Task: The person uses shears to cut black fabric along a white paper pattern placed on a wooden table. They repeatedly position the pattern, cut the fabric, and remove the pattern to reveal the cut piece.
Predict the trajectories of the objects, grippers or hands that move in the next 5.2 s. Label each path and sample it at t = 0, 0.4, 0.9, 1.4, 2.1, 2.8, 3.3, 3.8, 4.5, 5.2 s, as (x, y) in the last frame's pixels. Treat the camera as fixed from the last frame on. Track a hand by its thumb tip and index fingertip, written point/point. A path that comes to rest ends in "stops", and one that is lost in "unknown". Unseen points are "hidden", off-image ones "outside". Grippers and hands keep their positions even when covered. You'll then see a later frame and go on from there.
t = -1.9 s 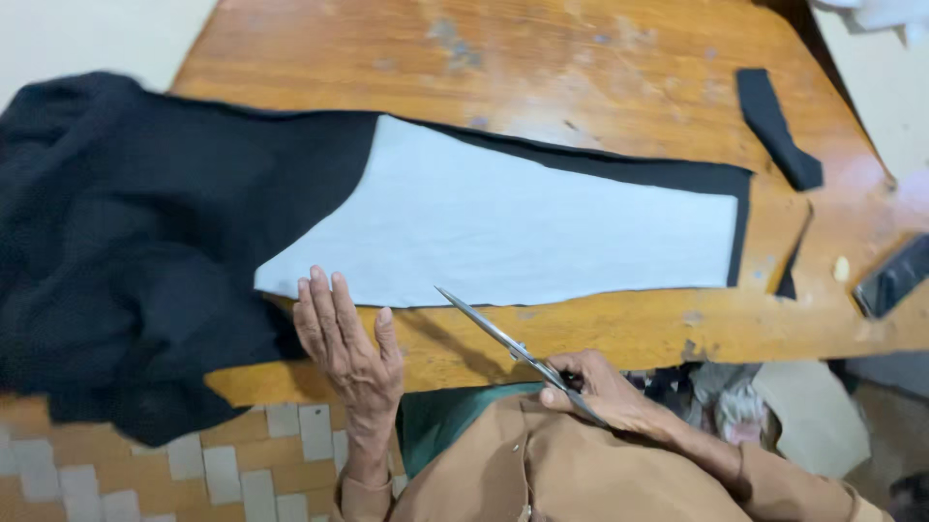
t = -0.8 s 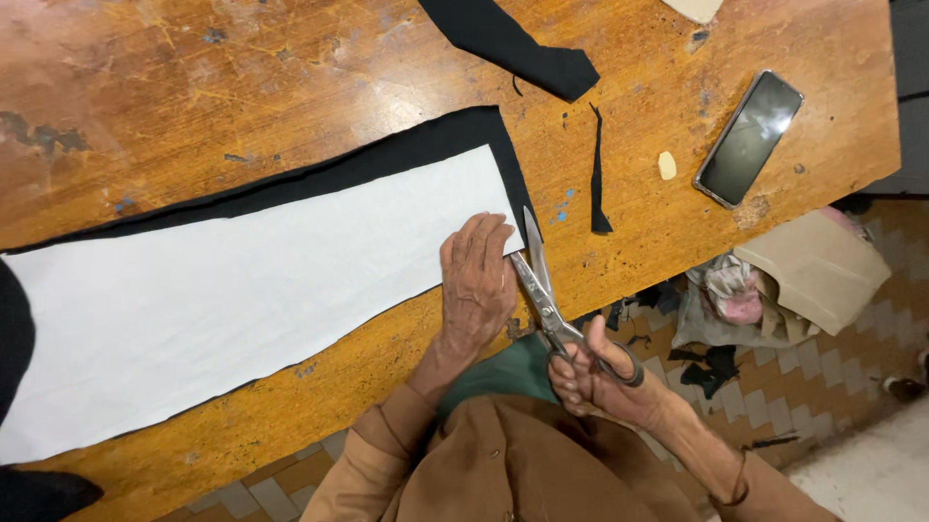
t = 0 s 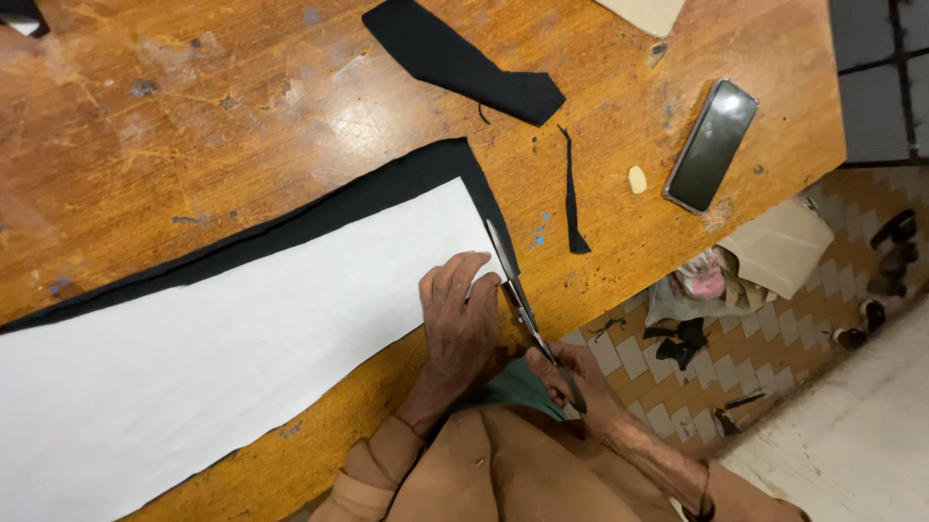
metal tailor's shears: (527, 316) (527, 310) (517, 293) (511, 280) (506, 272) (539, 226) (665, 270) (716, 197) (614, 156) (588, 177)
white sleeve pattern: (203, 362) (203, 362) (203, 362) (203, 362) (203, 362) (203, 362) (203, 362) (203, 362) (208, 345) (287, 383)
large black fabric: (276, 239) (276, 239) (276, 239) (276, 239) (276, 239) (276, 239) (276, 239) (276, 239) outside outside
short black fabric strip: hidden hidden hidden hidden hidden (483, 200) (552, 197) (580, 257) hidden hidden
left hand: (492, 284)/(495, 279) (492, 281)/(492, 279) (491, 293)/(491, 288) (491, 287)/(488, 286) (492, 293)/(486, 286) (494, 284)/(487, 274) (570, 290)/(541, 222) (666, 323)/(649, 287) (470, 242)/(460, 231) (527, 287)/(487, 274)
right hand: (535, 353)/(547, 381) (535, 348)/(548, 379) (521, 319)/(530, 347) (520, 313)/(533, 350) (517, 297)/(529, 336) (567, 265)/(542, 295) (674, 319)/(631, 324) (718, 239)/(702, 251) (637, 191)/(632, 206) (607, 210)/(609, 218)

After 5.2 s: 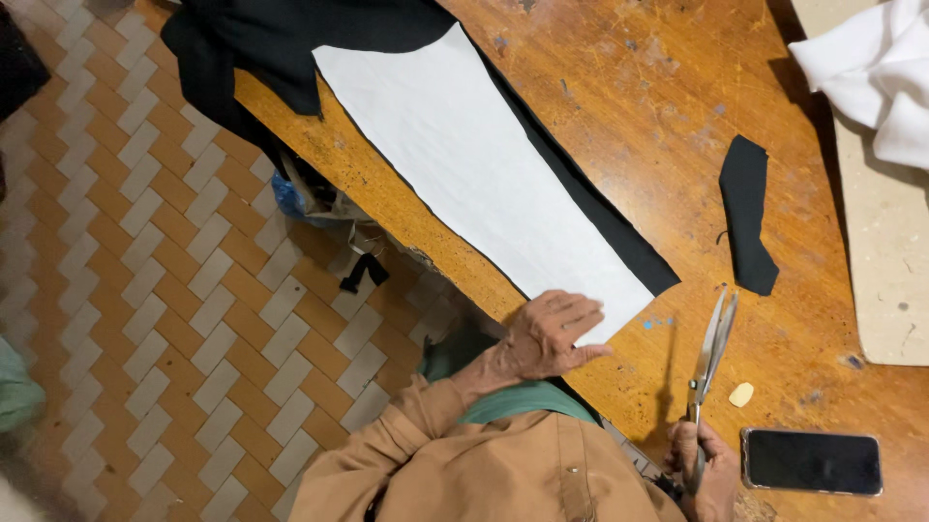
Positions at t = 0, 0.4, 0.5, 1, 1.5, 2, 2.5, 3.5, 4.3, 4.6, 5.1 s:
metal tailor's shears: (697, 389) (651, 342) (650, 342) (658, 360) (745, 405) (703, 394) (720, 369) (701, 350) (688, 336) (675, 320) (657, 299)
large black fabric: (290, 29) (286, 30) (281, 33) (593, 207) stops
left hand: (602, 340)/(595, 307) (546, 210)/(518, 155) (514, 186)/(482, 136) (426, 157)/(388, 119) (589, 317)/(583, 296) (583, 321)/(559, 300) stops
right hand: (680, 418)/(669, 431) (622, 373)/(660, 399) (623, 373)/(663, 399) (636, 391)/(669, 409) (751, 447)/(751, 463) (766, 397)/(757, 460) (747, 400)/(770, 432) (714, 383)/(725, 405) (691, 361)/(717, 393) (683, 345)/(696, 367) (664, 324)/(691, 353)

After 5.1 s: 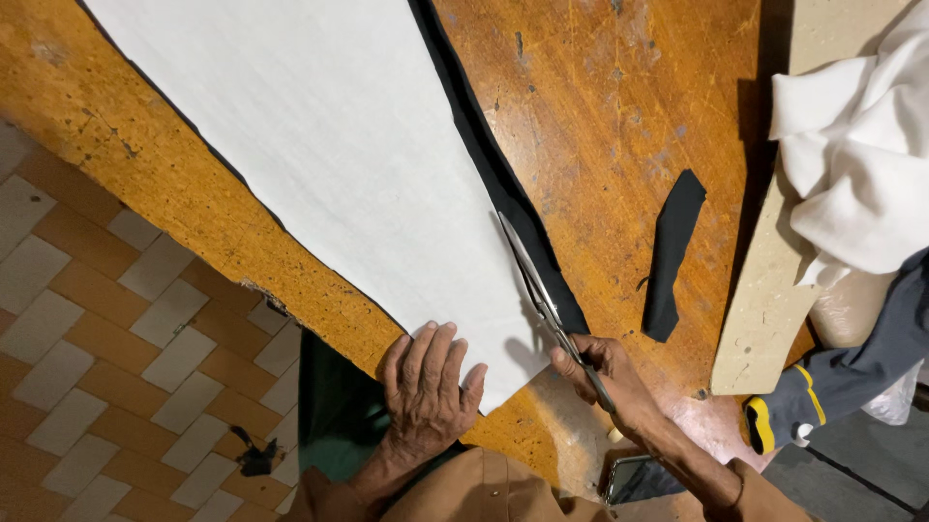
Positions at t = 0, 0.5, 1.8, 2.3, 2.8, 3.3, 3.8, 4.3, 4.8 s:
metal tailor's shears: (552, 322) (541, 297) (521, 254) (509, 234) (503, 218) (491, 194) (485, 171) (474, 138) (466, 114)
left hand: (483, 365)/(461, 339) (485, 370)/(462, 340) (327, 142)/(311, 56) (331, 146)/(312, 63) (331, 148)/(310, 63) (333, 153)/(311, 67) stops
right hand: (558, 359)/(574, 382) (545, 340)/(558, 366) (526, 294)/(539, 323) (515, 274)/(532, 309) (504, 252)/(518, 286) (495, 226)/(510, 269) (482, 198)/(500, 245) (473, 164)/(488, 216) (461, 144)/(481, 197)

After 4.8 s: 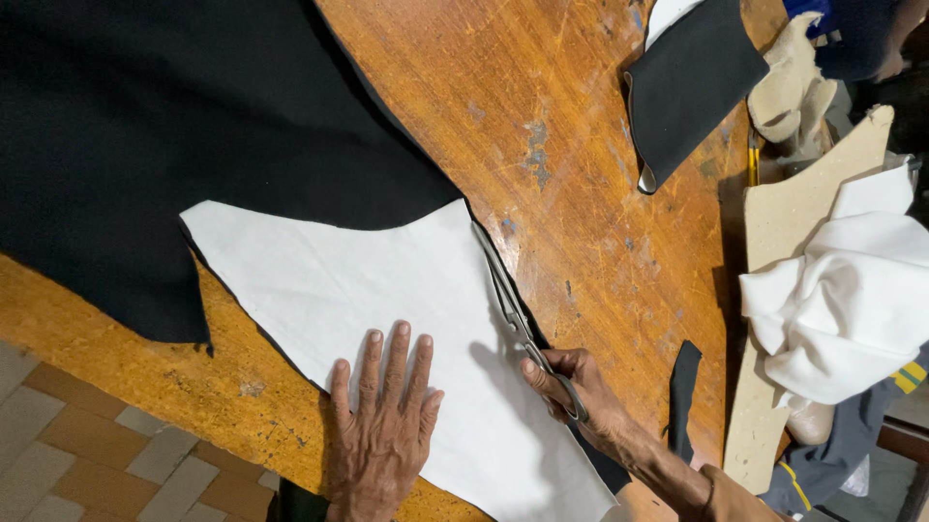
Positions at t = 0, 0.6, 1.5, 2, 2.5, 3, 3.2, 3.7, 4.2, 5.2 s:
metal tailor's shears: (523, 331) (516, 320) (507, 294) (572, 273) (663, 498) outside outside outside (593, 428) (602, 498)
white sleeve pattern: (433, 380) (433, 380) (433, 380) (433, 380) (433, 380) (433, 380) (433, 380) (433, 380) (449, 389) (443, 374)
large black fabric: (160, 116) (160, 116) (160, 116) (160, 116) (160, 116) (160, 116) (160, 116) (160, 116) (45, 31) (82, 1)
tie-shaped black fabric scrap: (682, 402) (682, 402) (682, 402) (682, 402) (682, 402) (682, 402) (667, 429) outside hidden hidden
long tapered black fabric strip: hidden hidden hidden (547, 362) (551, 389) (656, 412) (656, 417) outside hidden hidden
left hand: (441, 400)/(423, 340) (443, 402)/(424, 341) (458, 260)/(451, 210) (450, 257)/(440, 204) (536, 376)/(541, 335) (673, 453)/(700, 423) (680, 459)/(699, 448) outside (182, 427)/(170, 387) (83, 189)/(124, 183)
right hand: (529, 366)/(539, 393) (521, 362)/(532, 386) (511, 329)/(516, 359) (569, 311)/(567, 343) (645, 516)/outside outside outside outside (570, 442)/(592, 456) (554, 491)/(569, 512)

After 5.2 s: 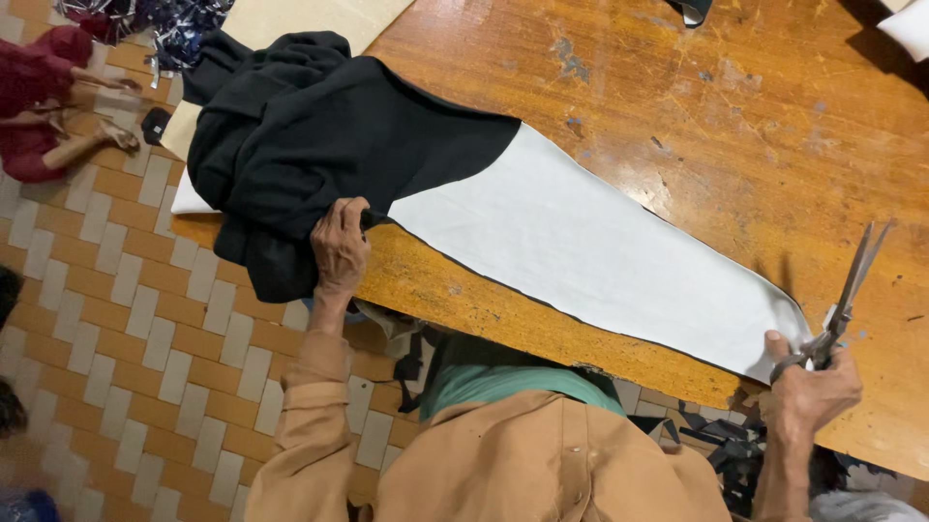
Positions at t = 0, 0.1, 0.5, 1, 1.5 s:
metal tailor's shears: (838, 320) (854, 309) outside (769, 340) (599, 406)
white sleeve pattern: (588, 249) (598, 255) (710, 252) (719, 252) (728, 251)
large black fabric: (319, 152) (325, 157) (360, 178) (382, 206) (392, 215)
left hand: (351, 208)/(363, 195) (369, 214)/(381, 200) (449, 263)/(460, 253) (494, 310)/(508, 285) (481, 326)/(505, 303)
right hand: (773, 333)/(802, 347) (792, 316)/(822, 334) (903, 272)/outside unknown

